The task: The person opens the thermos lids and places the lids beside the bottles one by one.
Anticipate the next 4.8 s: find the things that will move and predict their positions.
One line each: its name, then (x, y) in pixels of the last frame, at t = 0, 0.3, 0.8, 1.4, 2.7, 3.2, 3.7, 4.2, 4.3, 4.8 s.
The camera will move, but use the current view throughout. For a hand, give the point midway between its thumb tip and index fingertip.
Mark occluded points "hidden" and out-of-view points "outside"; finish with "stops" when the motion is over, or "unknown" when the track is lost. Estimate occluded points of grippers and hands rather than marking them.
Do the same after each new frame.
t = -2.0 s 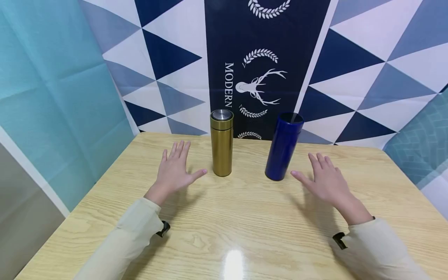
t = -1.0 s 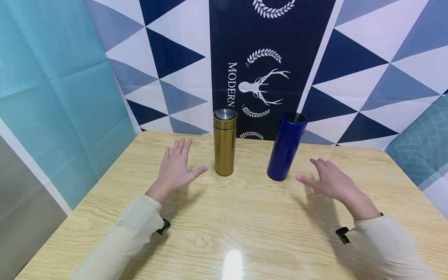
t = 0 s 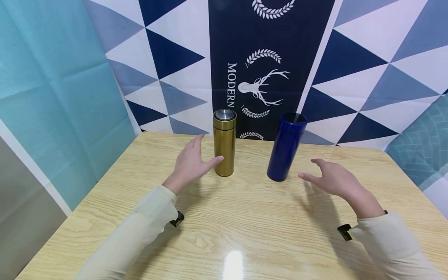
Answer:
gold thermos bottle: (224, 151) (224, 151) (224, 151) (224, 152) (227, 155) (229, 161) (235, 171) (242, 179) (244, 180) (246, 183)
gold thermos lid with silver top: (224, 118) (224, 118) (224, 118) (225, 119) (226, 121) (229, 127) (236, 136) (245, 143) (246, 145) (248, 147)
left hand: (220, 145) (220, 143) (226, 142) (233, 141) (236, 147) (239, 154) (245, 164) (252, 173) (253, 174) (255, 176)
right hand: (313, 167) (313, 169) (309, 172) (301, 178) (291, 170) (287, 166) (281, 163) (276, 162) (275, 163) (270, 159)

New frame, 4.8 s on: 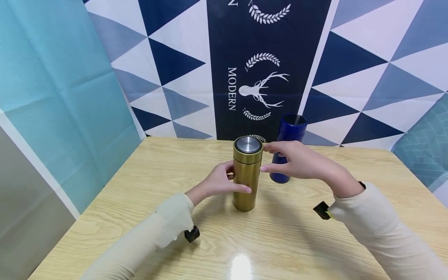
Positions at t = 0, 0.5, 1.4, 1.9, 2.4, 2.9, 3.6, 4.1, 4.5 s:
right hand: (268, 159) (263, 151) (258, 149) (255, 147) (255, 150) stops

